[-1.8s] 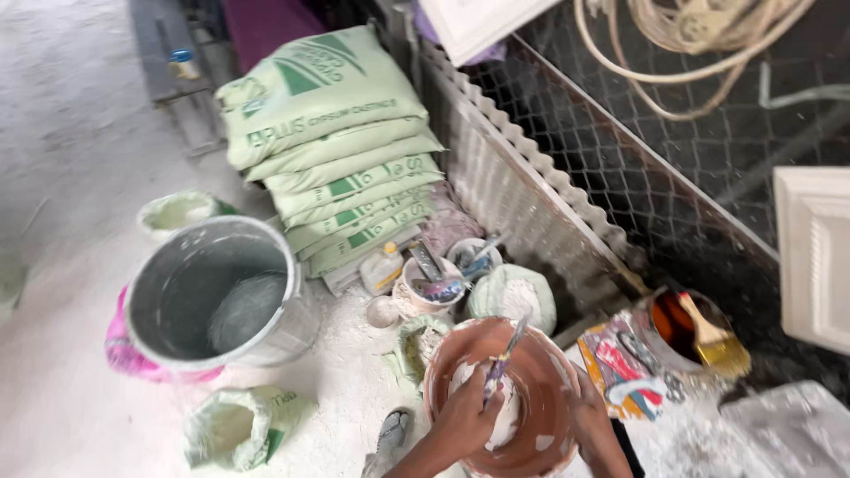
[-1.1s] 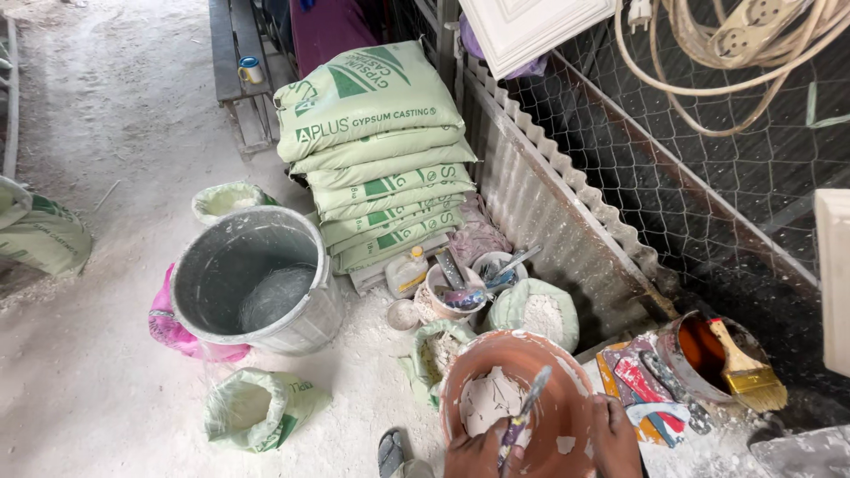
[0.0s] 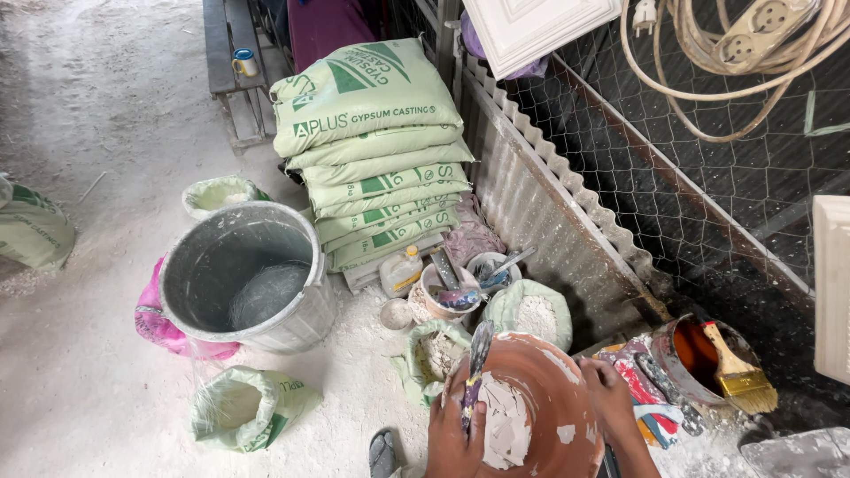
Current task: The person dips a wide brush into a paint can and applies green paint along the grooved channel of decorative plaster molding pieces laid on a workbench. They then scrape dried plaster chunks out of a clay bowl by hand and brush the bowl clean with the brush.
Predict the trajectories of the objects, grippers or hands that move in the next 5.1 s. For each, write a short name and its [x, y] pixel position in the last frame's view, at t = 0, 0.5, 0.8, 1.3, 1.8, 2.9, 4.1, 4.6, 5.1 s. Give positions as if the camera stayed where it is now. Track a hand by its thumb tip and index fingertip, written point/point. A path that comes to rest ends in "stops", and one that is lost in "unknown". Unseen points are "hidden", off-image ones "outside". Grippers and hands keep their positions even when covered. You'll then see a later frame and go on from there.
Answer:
terracotta-colored bowl: [523, 412] [521, 407] [524, 411] [521, 414] [521, 415] [524, 434] [523, 410] [534, 408] [527, 411]
purple-handled putty knife: [474, 378] [491, 396] [493, 395] [506, 414] [509, 416] [503, 421] [518, 408] [516, 418] hidden
small black plastic container: [610, 462] [610, 462] hidden hidden hidden [647, 460] [674, 398] stops
left hand: [480, 407]/[469, 376] [494, 427]/[477, 403] [498, 428]/[482, 402] [505, 443]/[491, 417] [508, 444]/[492, 418] [505, 451]/[490, 424] [505, 442]/[495, 413] [511, 435]/[502, 407] [522, 421]/[521, 404]
right hand: [588, 360]/[580, 365] [575, 346]/[574, 350] [567, 421]/[609, 385] [566, 439]/[604, 380] [572, 419]/[600, 387] outside [595, 413]/[587, 383] [573, 371]/[560, 348] [563, 367]/[547, 347]

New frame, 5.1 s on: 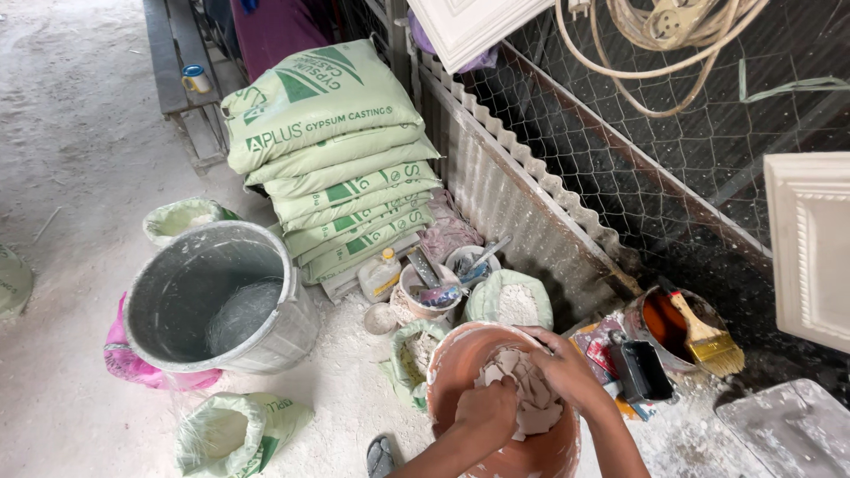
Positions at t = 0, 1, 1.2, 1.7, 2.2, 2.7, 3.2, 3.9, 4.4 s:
terracotta-colored bowl: [503, 404] [493, 419] [488, 417] [486, 417] [486, 411] [488, 418] stops
left hand: [502, 413]/[500, 396] [472, 405]/[470, 408] [470, 394]/[470, 396] [456, 380]/[456, 372] [458, 377]/[453, 363] [500, 431]/[500, 430] [509, 439]/[508, 436] [523, 438]/[517, 433] [483, 452]/[482, 437]
right hand: [534, 355]/[518, 336] [512, 367]/[493, 348] [496, 359]/[481, 340] [496, 359]/[478, 339] [486, 350]/[471, 335] [488, 356]/[476, 342] [491, 358]/[477, 342] [501, 360]/[487, 342] [506, 359]/[491, 341]

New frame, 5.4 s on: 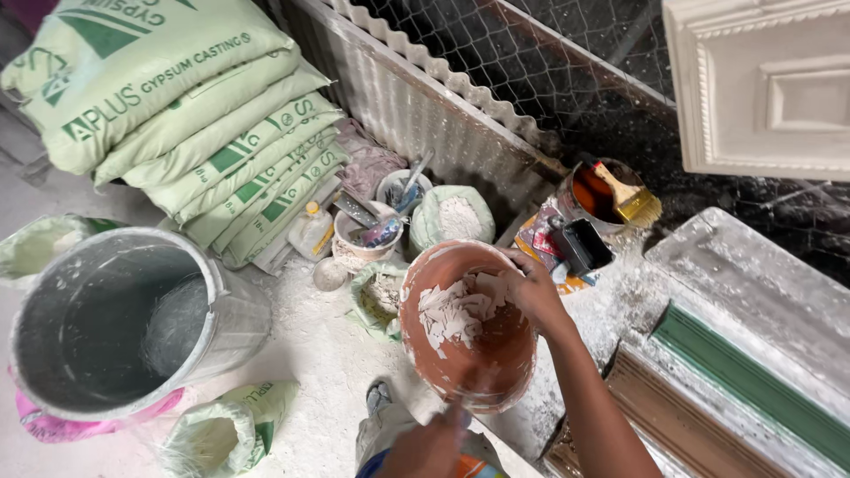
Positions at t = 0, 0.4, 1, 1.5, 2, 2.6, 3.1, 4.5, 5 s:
purple-handled putty knife: [460, 409] [456, 413] [437, 342] [462, 270] [435, 260] hidden hidden hidden hidden
left hand: [442, 412]/[443, 385] [450, 420]/[442, 424] [413, 356]/[421, 352] [425, 266]/[455, 261] [414, 247]/[431, 248] [471, 304]/[464, 303] [485, 322]/[479, 322] [490, 321]/[490, 324] [462, 307]/[462, 307]
right hand: [503, 270]/[492, 253] [525, 285]/[520, 267] [519, 291]/[512, 266] [506, 274]/[497, 252] [511, 272]/[495, 253] [492, 270]/[480, 255] [498, 280]/[488, 260] [478, 261]/[463, 251] [462, 255]/[446, 246]

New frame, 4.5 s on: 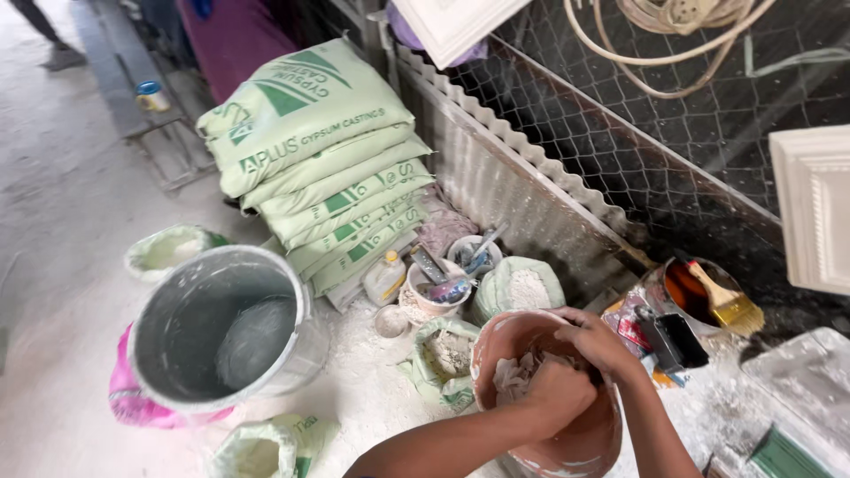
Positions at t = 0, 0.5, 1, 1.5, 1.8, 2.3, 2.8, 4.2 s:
terracotta-colored bowl: [547, 394] [536, 387] [535, 380] [536, 377] [538, 385] [539, 385] [541, 392] [542, 393]
purple-handled putty knife: hidden hidden hidden [504, 371] [492, 386] [490, 375] [489, 367] [474, 379]
left hand: [562, 398]/[561, 401] [533, 378]/[532, 377] [514, 363]/[515, 358] [493, 370]/[494, 358] [483, 388]/[487, 380] [472, 384]/[481, 373] [472, 376]/[479, 372] [470, 393]/[454, 386]
right hand: [559, 334]/[544, 322] [543, 325]/[527, 314] [546, 326]/[534, 312] [550, 317]/[541, 303] [545, 326]/[533, 311] [550, 326]/[536, 313] [550, 333]/[535, 320] [546, 335]/[531, 319]

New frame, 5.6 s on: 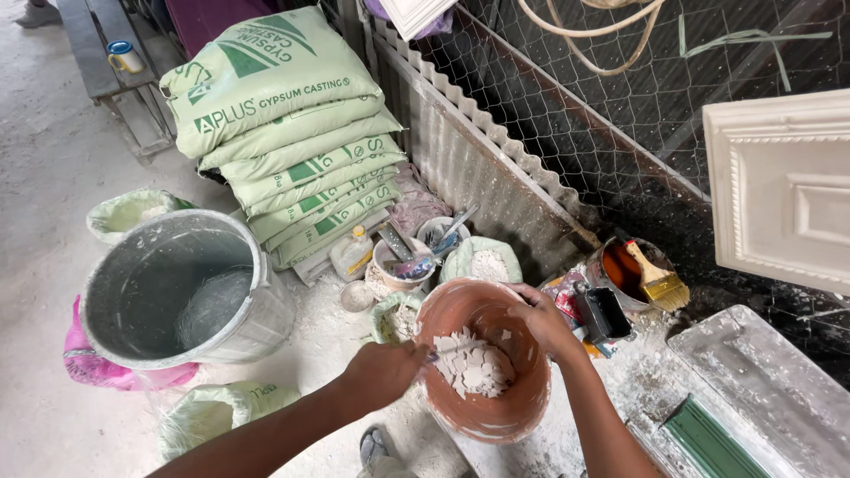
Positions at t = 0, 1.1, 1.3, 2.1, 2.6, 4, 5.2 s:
terracotta-colored bowl: [483, 360] [476, 367] [472, 369] [522, 367] outside [400, 373] [431, 292]
purple-handled putty knife: [441, 353] [418, 307] [422, 311] [439, 337] [486, 371] [566, 334] [566, 334]
left hand: [410, 369]/[415, 353] [388, 315]/[398, 301] [387, 322]/[394, 309] [421, 356]/[419, 339] [482, 390]/[479, 389] [338, 365]/[366, 361] [406, 267]/[402, 256]
right hand: [513, 310]/[502, 290] [482, 314]/[468, 299] [480, 315]/[465, 299] [572, 338]/[568, 306] outside [489, 344]/[461, 351] [475, 313]/[461, 304]

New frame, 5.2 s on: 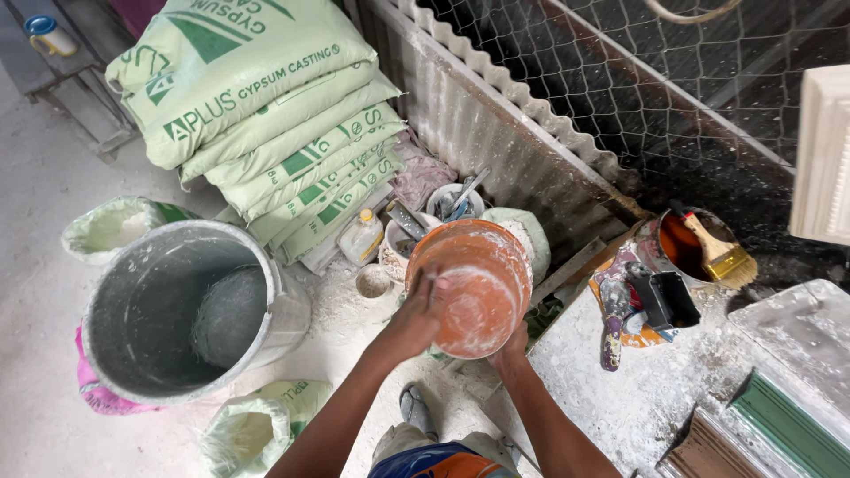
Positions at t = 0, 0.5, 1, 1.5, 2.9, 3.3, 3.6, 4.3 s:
terracotta-colored bowl: [467, 288] [483, 290] [537, 324] [592, 398] [587, 427] [593, 428] [598, 427] [570, 383]
wide yellow paintbrush: [719, 252] [719, 252] [719, 252] [719, 252] [700, 244] [712, 234] [710, 218] [581, 212]
left hand: [447, 276]/[434, 256] [537, 335]/[527, 282] [460, 268]/[483, 278] [524, 276]/[529, 280] [690, 254]/[677, 244] [699, 246]/[694, 239] [697, 210]/[687, 192] [545, 205]/[562, 192]
right hand: [512, 299]/[495, 289] [526, 305]/[508, 290] [606, 343]/[590, 330] [664, 447]/[641, 433] outside [657, 473]/[640, 470] outside/[645, 474] [632, 436]/[628, 426]

